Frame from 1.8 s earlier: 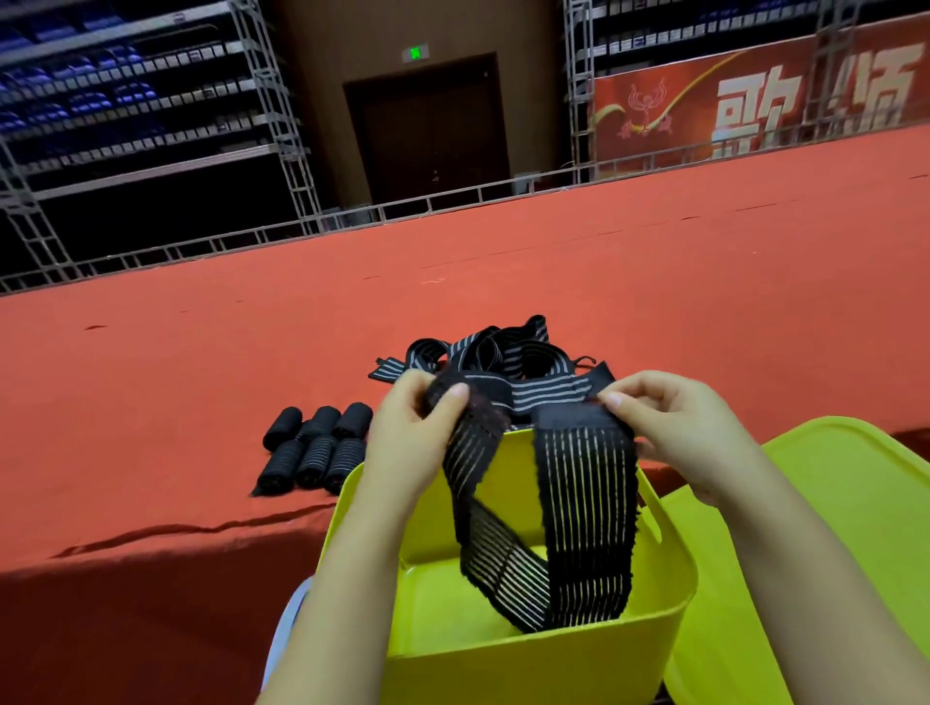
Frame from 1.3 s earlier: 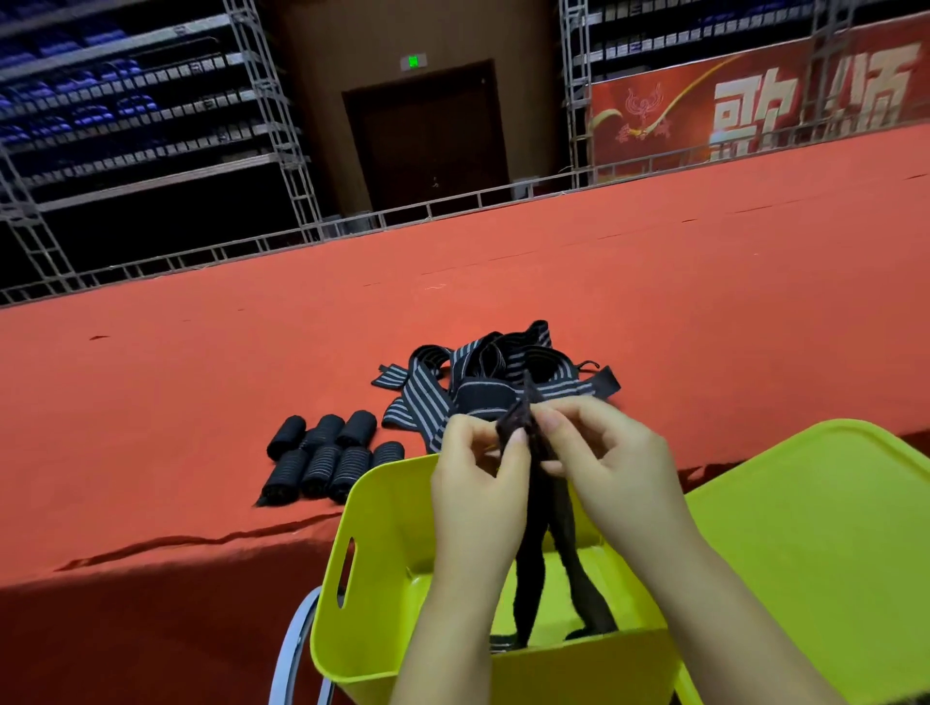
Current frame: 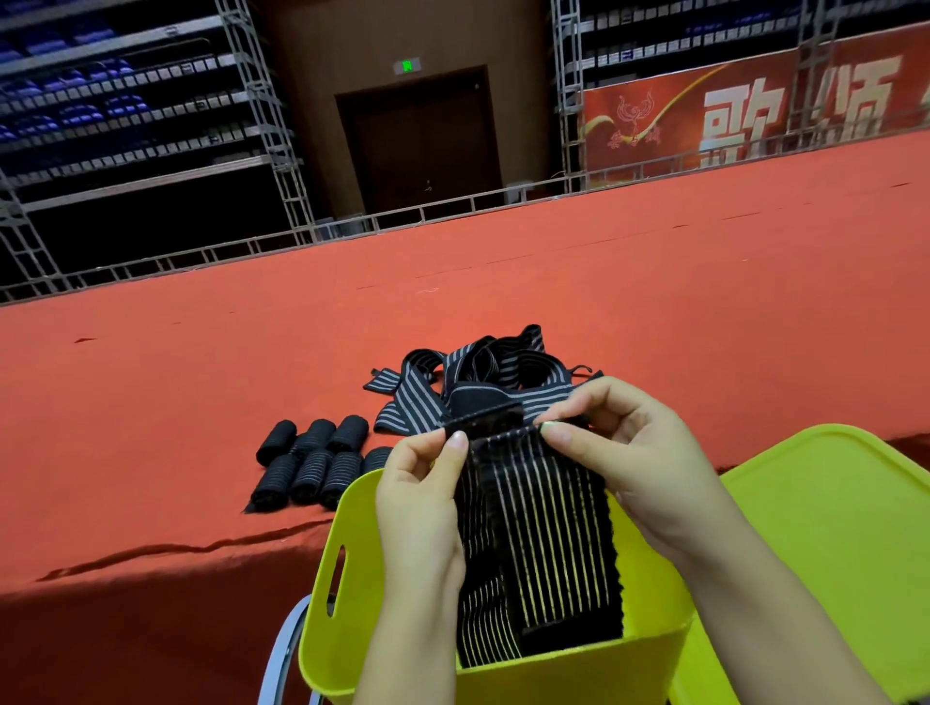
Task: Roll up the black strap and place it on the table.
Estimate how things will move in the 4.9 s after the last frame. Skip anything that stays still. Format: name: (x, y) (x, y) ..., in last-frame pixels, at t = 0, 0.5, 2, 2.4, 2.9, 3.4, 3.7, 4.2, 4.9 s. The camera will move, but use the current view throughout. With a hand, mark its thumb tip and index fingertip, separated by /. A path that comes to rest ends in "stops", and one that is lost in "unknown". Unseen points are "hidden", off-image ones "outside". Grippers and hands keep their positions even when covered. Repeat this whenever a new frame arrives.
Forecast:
black strap with thin stripes: (541, 545) (542, 529) (550, 528) (550, 524) (545, 530) (549, 533) (550, 526) (544, 529) (557, 530)
left hand: (463, 438)/(457, 433) (488, 439)/(493, 409) (512, 436)/(499, 403) (508, 432)/(516, 402) (508, 447)/(517, 422) (500, 448)/(519, 435) (515, 454)/(504, 414) (503, 467)/(507, 441) (519, 468)/(521, 441)
right hand: (553, 439)/(565, 420) (551, 411)/(573, 395) (561, 413)/(564, 399) (562, 407)/(568, 395) (555, 435)/(558, 430) (565, 454)/(557, 431) (577, 443)/(564, 396) (562, 456)/(549, 424) (567, 471)/(564, 439)

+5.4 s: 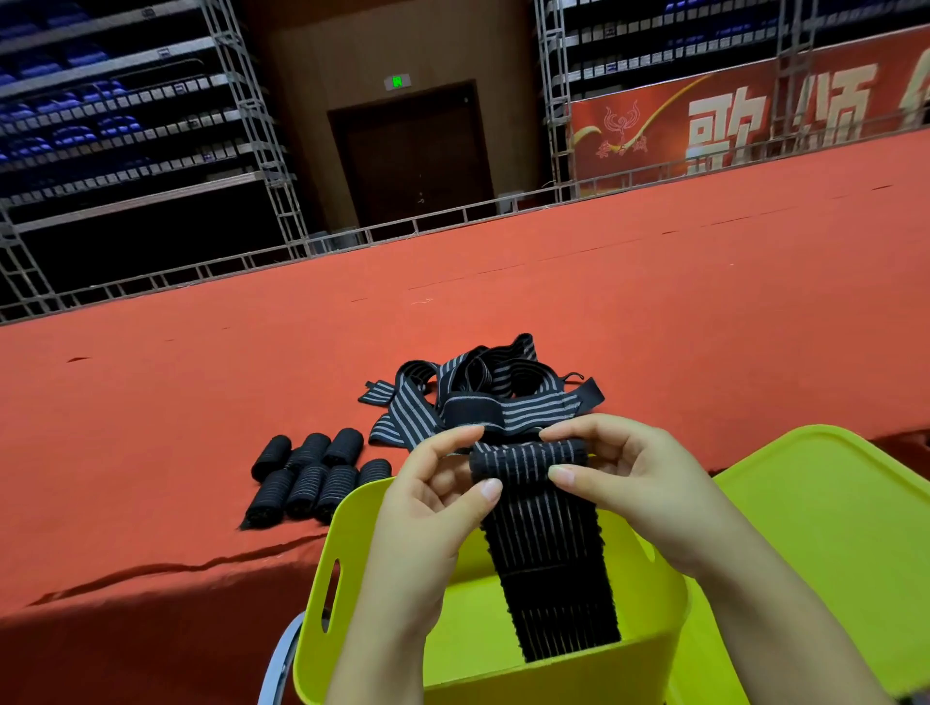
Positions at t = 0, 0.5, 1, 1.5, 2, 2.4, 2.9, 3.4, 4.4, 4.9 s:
black strap with thin stripes: (545, 535) (543, 537) (540, 533) (545, 531) (537, 535) (537, 530) (536, 530) (532, 536) (528, 522) (525, 524)
left hand: (499, 494)/(488, 436) (507, 456)/(518, 447) (498, 490)/(496, 434) (504, 485)/(503, 436) (496, 463)/(504, 441) (504, 483)/(488, 427) (515, 491)/(493, 433) (497, 463)/(506, 449) (521, 503)/(494, 435) (495, 476)/(494, 433)
right hand: (551, 477)/(539, 439) (558, 477)/(554, 454) (544, 466)/(548, 427) (557, 470)/(549, 435) (540, 478)/(543, 439) (541, 468)/(537, 422) (546, 472)/(552, 434) (546, 484)/(547, 455) (539, 479)/(536, 436) (535, 489)/(528, 424)

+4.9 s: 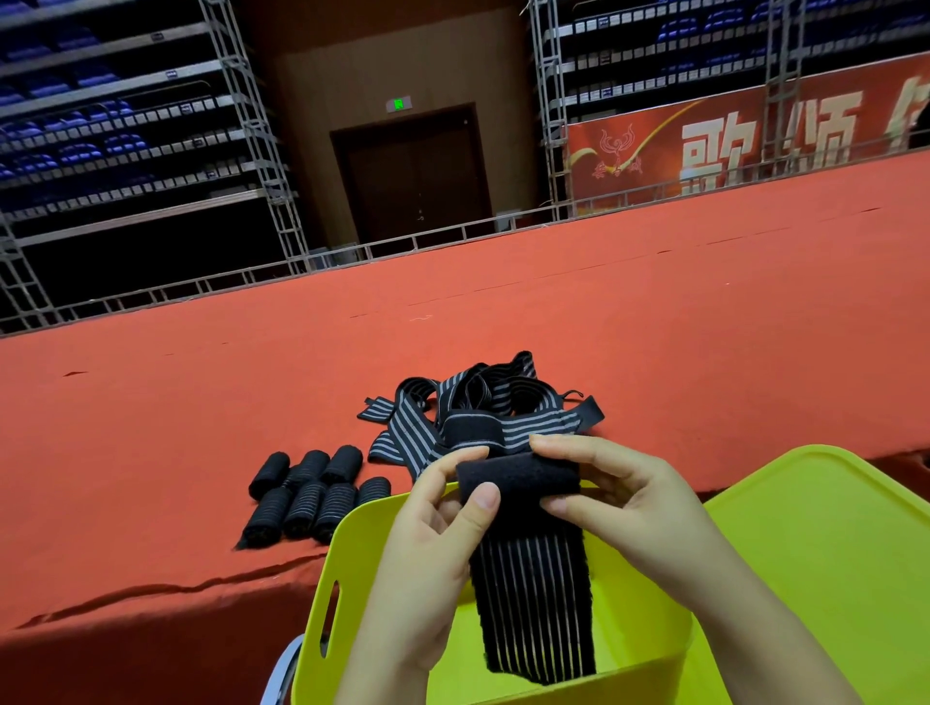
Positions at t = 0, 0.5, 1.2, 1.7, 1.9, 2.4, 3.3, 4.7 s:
black strap with thin stripes: (529, 545) (541, 531) (536, 517) (554, 517) (554, 509) (551, 507) (559, 515) (557, 522)
left hand: (498, 496)/(497, 453) (509, 522)/(493, 443) (523, 499)/(492, 434) (545, 523)/(513, 451) (548, 531)/(520, 456) (544, 508)/(522, 444) (535, 530)/(513, 456) (539, 533)/(499, 451)
right hand: (539, 510)/(531, 444) (586, 478)/(550, 433) (572, 476)/(564, 422) (617, 430)/(563, 426) (609, 455)/(581, 417) (569, 476)/(579, 435) (570, 496)/(577, 441) (594, 509)/(561, 452)

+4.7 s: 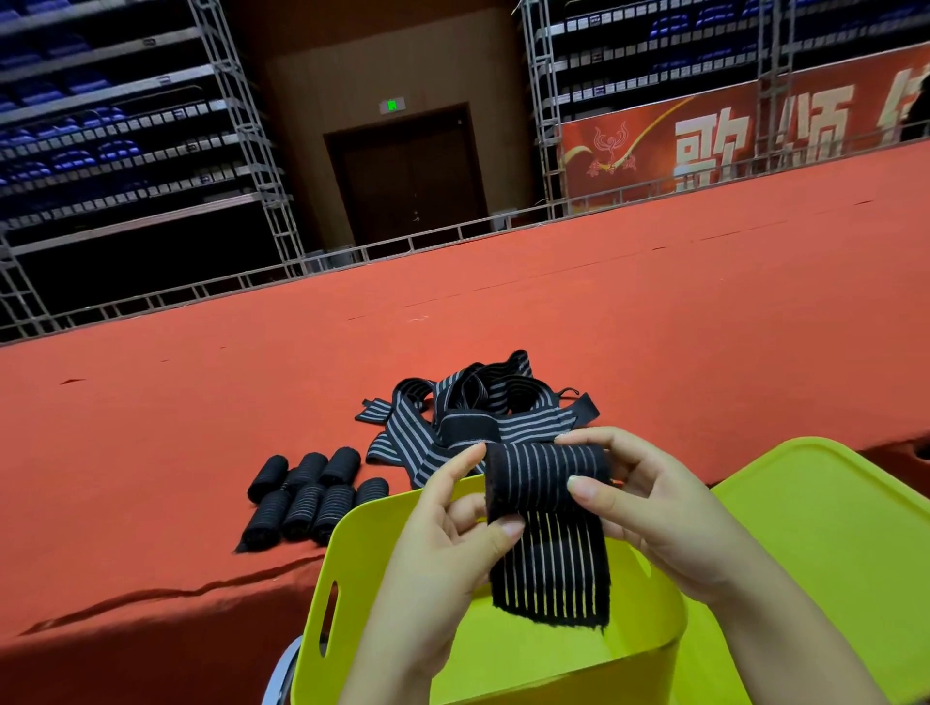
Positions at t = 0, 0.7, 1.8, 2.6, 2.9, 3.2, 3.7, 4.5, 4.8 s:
black strap with thin stripes: (548, 516) (545, 514) (474, 517) (376, 439) (371, 450) (368, 460) stops
black strap with wide gray stripes: (487, 427) (487, 427) (487, 427) (487, 427) (487, 427) (487, 427) (487, 427) (513, 313) (516, 272)
left hand: (532, 528)/(491, 449) (522, 497)/(506, 472) (468, 515)/(443, 462) (366, 441)/(364, 421) (353, 461)/(372, 429) (364, 474)/(384, 455) (420, 441)/(419, 428) (471, 431)/(449, 406) (475, 369)/(464, 364)
right hand: (581, 502)/(551, 448) (558, 524)/(558, 475) (480, 535)/(471, 471) (371, 440)/(383, 420) (363, 455)/(383, 437) (372, 468)/(381, 449) (537, 390)/(549, 375) (582, 355)/(586, 354) (557, 346)/(561, 345)

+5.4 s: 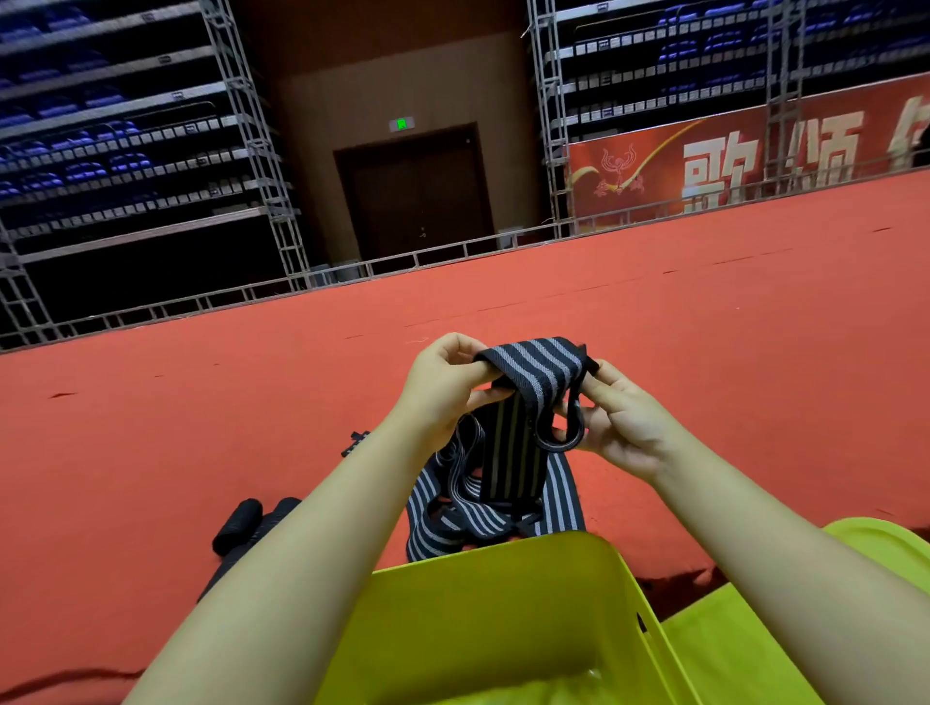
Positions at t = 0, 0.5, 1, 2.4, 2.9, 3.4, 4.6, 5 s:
black strap with wide gray stripes: (526, 385) (512, 426) (498, 604) (511, 698) (452, 676) (432, 675) (489, 663) (545, 666)
black strap with wide gray stripes: (430, 516) (430, 516) (430, 516) (430, 516) (430, 516) (397, 488) (504, 368) (562, 432)
left hand: (497, 369)/(489, 362) (461, 414)/(474, 389) (449, 661)/(439, 659) (480, 592)/(454, 505) (435, 580)/(438, 559) (408, 563)/(410, 542) (426, 504)/(439, 509) (465, 477)/(488, 484)
right hand: (569, 366)/(561, 363) (560, 389)/(539, 381) (559, 420)/(563, 422) (493, 568)/(511, 548) (509, 487)/(516, 485) (426, 525)/(437, 520) (539, 314)/(510, 311) (592, 346)/(562, 334)

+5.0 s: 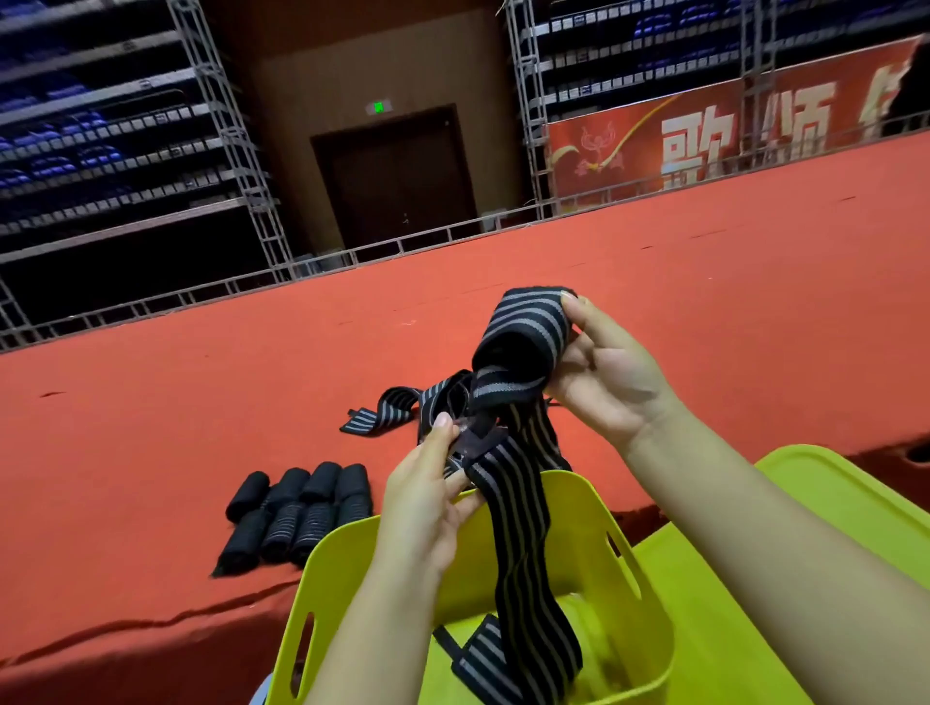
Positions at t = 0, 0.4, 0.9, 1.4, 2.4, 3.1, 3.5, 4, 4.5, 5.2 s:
black strap with wide gray stripes: (526, 567) (492, 674) (490, 682) (545, 663) (468, 692) (451, 512) (444, 568) (458, 690) stops
black strap with wide gray stripes: (520, 349) (517, 549) (510, 597) (480, 583) (487, 551) (504, 577) (496, 606) (496, 602) (508, 618) (512, 625)
left hand: (453, 417)/(473, 423) (448, 446)/(479, 455) (481, 527)/(461, 480) (440, 527)/(426, 474) (436, 493)/(422, 465) (462, 533)/(460, 497) (408, 508)/(415, 487) (450, 499)/(449, 469) (463, 497)/(468, 479) (466, 504)/(472, 468)
right hand: (552, 297)/(529, 290) (511, 521)/(523, 526) (481, 557)/(473, 540) (538, 481)/(530, 476) (507, 550)/(483, 468) (521, 420)/(534, 398) (521, 451)/(536, 435) (485, 466)/(493, 464) (488, 468)/(503, 427) (485, 474)/(502, 432)

